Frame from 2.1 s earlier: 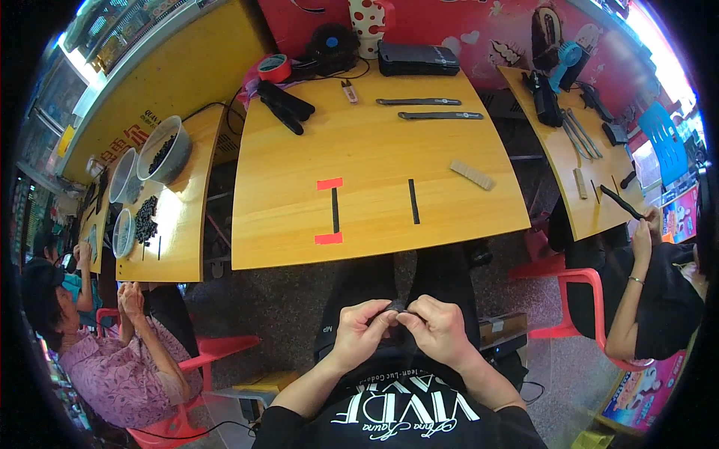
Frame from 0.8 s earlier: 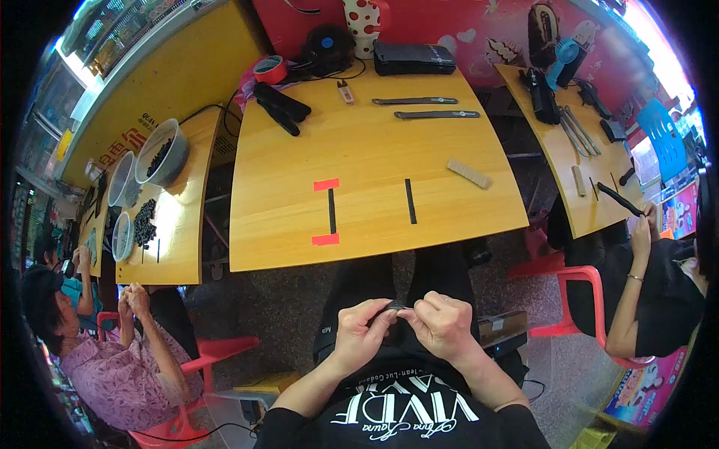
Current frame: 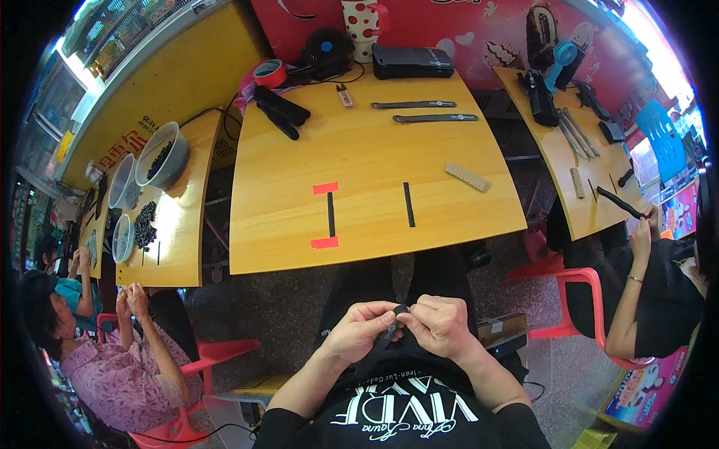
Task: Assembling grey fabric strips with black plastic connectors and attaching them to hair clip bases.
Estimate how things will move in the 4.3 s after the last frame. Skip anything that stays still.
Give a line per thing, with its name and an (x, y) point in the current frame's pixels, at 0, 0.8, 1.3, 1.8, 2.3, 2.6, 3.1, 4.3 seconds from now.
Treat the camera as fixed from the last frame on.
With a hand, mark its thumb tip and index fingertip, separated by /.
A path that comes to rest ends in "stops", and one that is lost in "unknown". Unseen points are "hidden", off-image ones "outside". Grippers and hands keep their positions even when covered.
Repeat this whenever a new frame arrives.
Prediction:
stack of grey fabric straps: (390, 329) (379, 343) (376, 335) (370, 341) (242, 319) (269, 316) (348, 301) (263, 201)
grey fabric strap with logo: hidden hidden hidden hidden (327, 379) (361, 343) (412, 297) (441, 263)
thin metal pick tool: hidden hidden (384, 331) (379, 347) (391, 345) (401, 343) (466, 276) hidden
left hand: (390, 313)/(404, 309) (398, 316)/(403, 328) (384, 300)/(394, 315) (378, 308)/(390, 316) (203, 296)/(216, 297) (316, 342)/(320, 306) (368, 321)/(373, 311) (389, 279)/(391, 283)
right hand: (401, 318)/(417, 321) (395, 330)/(417, 329) (387, 336)/(409, 334) (380, 351)/(404, 347) (388, 398)/(411, 384) (399, 348)/(426, 345) (460, 285)/(475, 291) (516, 255)/(521, 269)

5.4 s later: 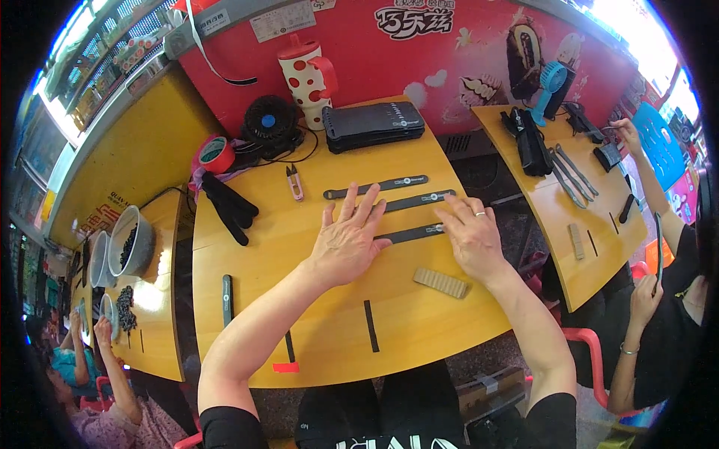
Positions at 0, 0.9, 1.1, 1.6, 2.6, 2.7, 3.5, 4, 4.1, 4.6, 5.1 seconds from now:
stack of grey fabric straps: (227, 301) (227, 301) (227, 301) (227, 301) (238, 305) (236, 295) (329, 428) (333, 426) (333, 420) (344, 416) (350, 419)
grey fabric strap with logo: (380, 186) (377, 184) (377, 176) (378, 169) (368, 177) stops
grey fabric strap with logo: (406, 203) (386, 197) (385, 189) (382, 181) (373, 191) stops
grey fabric strap with logo: (404, 235) (387, 225) (388, 216) (386, 205) (378, 212) stops
thin metal pick tool: hidden hidden hidden hidden (514, 225) (510, 242) (334, 431) (341, 428) (342, 429) (349, 428) (341, 428)
left hand: (383, 239)/(380, 203) (359, 228)/(350, 193) (360, 218)/(350, 185) (359, 209)/(352, 177) (239, 302)/(227, 302) (235, 305)/(224, 304) (314, 429)/(334, 424) (323, 428)/(339, 422) (326, 428)/(339, 423) (338, 434)/(349, 431) (348, 439)/(352, 437)
right hand: (452, 225)/(446, 210) (430, 220)/(427, 201) (429, 211)/(425, 194) (428, 198)/(424, 179) (518, 236)/(519, 232) (517, 258)/(516, 255) (349, 439)/(342, 435) (356, 434)/(348, 430) (358, 435)/(350, 430) (368, 436)/(356, 427) (358, 436)/(353, 435)

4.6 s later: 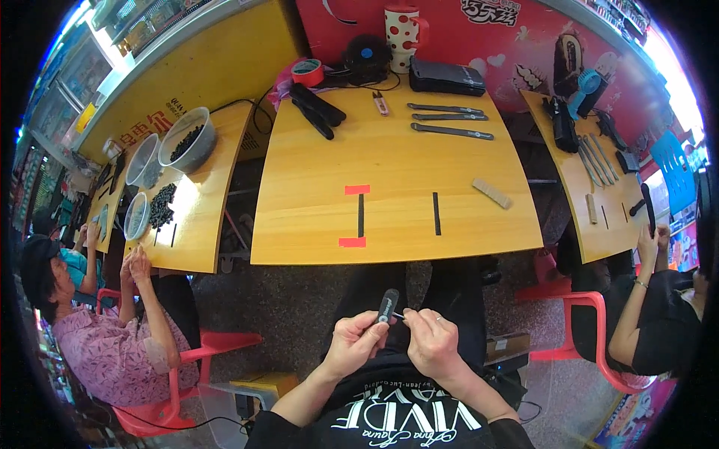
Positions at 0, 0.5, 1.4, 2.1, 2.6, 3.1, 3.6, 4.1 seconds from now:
stack of grey fabric straps: (384, 317) (389, 322) (354, 338) (379, 335) (380, 334) (381, 333) (399, 315) (401, 315)
left hand: (385, 324)/(394, 323) (390, 334)/(393, 334) (356, 342)/(357, 344) (385, 313)/(398, 305) (386, 314)/(398, 305) (386, 314)/(399, 306) (399, 324)/(406, 313) (398, 321)/(411, 312)
right hand: (412, 329)/(407, 312) (402, 328)/(400, 325) (557, 310)/(549, 330) (413, 317)/(414, 315) (414, 321)/(414, 317) stops

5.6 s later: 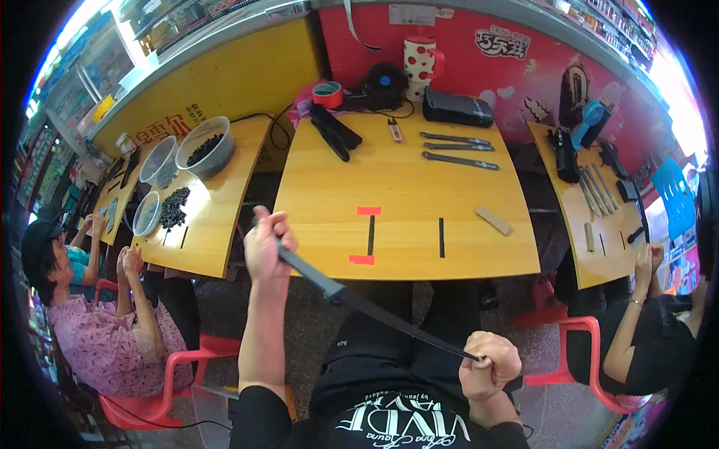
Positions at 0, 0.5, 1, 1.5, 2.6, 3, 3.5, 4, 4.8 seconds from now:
stack of grey fabric straps: (301, 266) (294, 228) (294, 213) (294, 213) (294, 213) (294, 213) (294, 213) (287, 215) (386, 348)
grey fabric strap with logo: (402, 327) (435, 330) (469, 275) (457, 180) (454, 177) (457, 172) (460, 167) stops
thin metal pick tool: (477, 359) (491, 317) (526, 261) (498, 177) hidden hidden hidden hidden (409, 327)
left hand: (257, 214)/(276, 222) (289, 174)/(291, 179) (426, 303)/(436, 292) (426, 173)/(424, 175) (437, 197)/(428, 160) (440, 192)/(431, 156) (364, 153)/(359, 142) (301, 208)/(290, 207) (392, 326)/(407, 317)
right hand: (473, 359)/(471, 356) (498, 317)/(493, 325) (529, 268)/(520, 281) (499, 186)/(501, 193) (495, 183)/(488, 172) (496, 178)/(491, 167) (518, 172)/(516, 161) (479, 287)/(480, 282) (418, 337)/(415, 329)

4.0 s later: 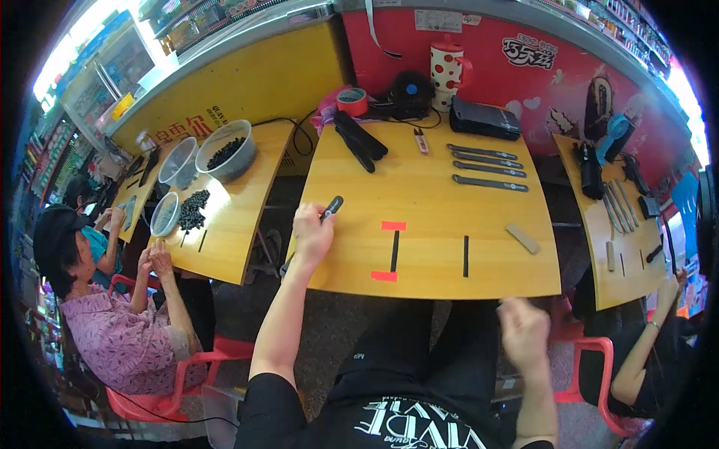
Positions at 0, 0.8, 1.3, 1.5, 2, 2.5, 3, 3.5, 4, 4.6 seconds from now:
stack of grey fabric straps: (320, 222) (409, 363) (414, 364) (414, 364) (417, 347) (424, 347) (430, 352) (425, 359) (435, 346) (438, 349)
left hand: (335, 217)/(324, 215) (418, 343)/(434, 334) (422, 346)/(438, 338) (422, 346)/(438, 338) (424, 350)/(430, 347) (428, 354)/(432, 353) (433, 359)/(433, 358) (422, 366)/(413, 363) (436, 357)/(438, 354) (430, 352)/(436, 344)
right hand: (506, 310)/(507, 305) (442, 356)/(440, 348) (442, 361)/(443, 361) (441, 361)/(442, 358) (442, 367)/(444, 361) (444, 363)/(442, 359) (444, 363)/(441, 359) (445, 369)/(448, 368) (443, 357)/(442, 355) (442, 356)/(449, 363)

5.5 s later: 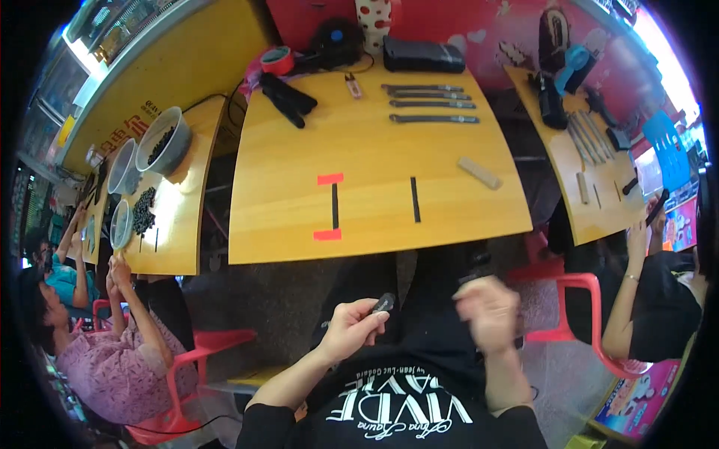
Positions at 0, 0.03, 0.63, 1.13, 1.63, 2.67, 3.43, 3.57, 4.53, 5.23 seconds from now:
stack of grey fabric straps: (381, 306) (382, 301) (376, 312) (377, 311) (388, 306) (389, 318) (380, 333) stops
left hand: (379, 310)/(385, 308) (385, 309)/(393, 307) (383, 306)/(394, 305) (385, 307)/(395, 306) (391, 314)/(397, 308) (387, 302)/(401, 310) (383, 300)/(397, 306) (383, 301)/(398, 305) (385, 304)/(398, 309) (386, 302)/(399, 311)
right hand: (472, 299)/(465, 302) (445, 303)/(439, 303) (403, 310)/(402, 308) (405, 312)/(405, 310) (401, 312)/(404, 313) (400, 313)/(409, 317) (397, 307)/(414, 307) (400, 304)/(414, 309) (402, 308)/(422, 312) (398, 315)/(417, 318)

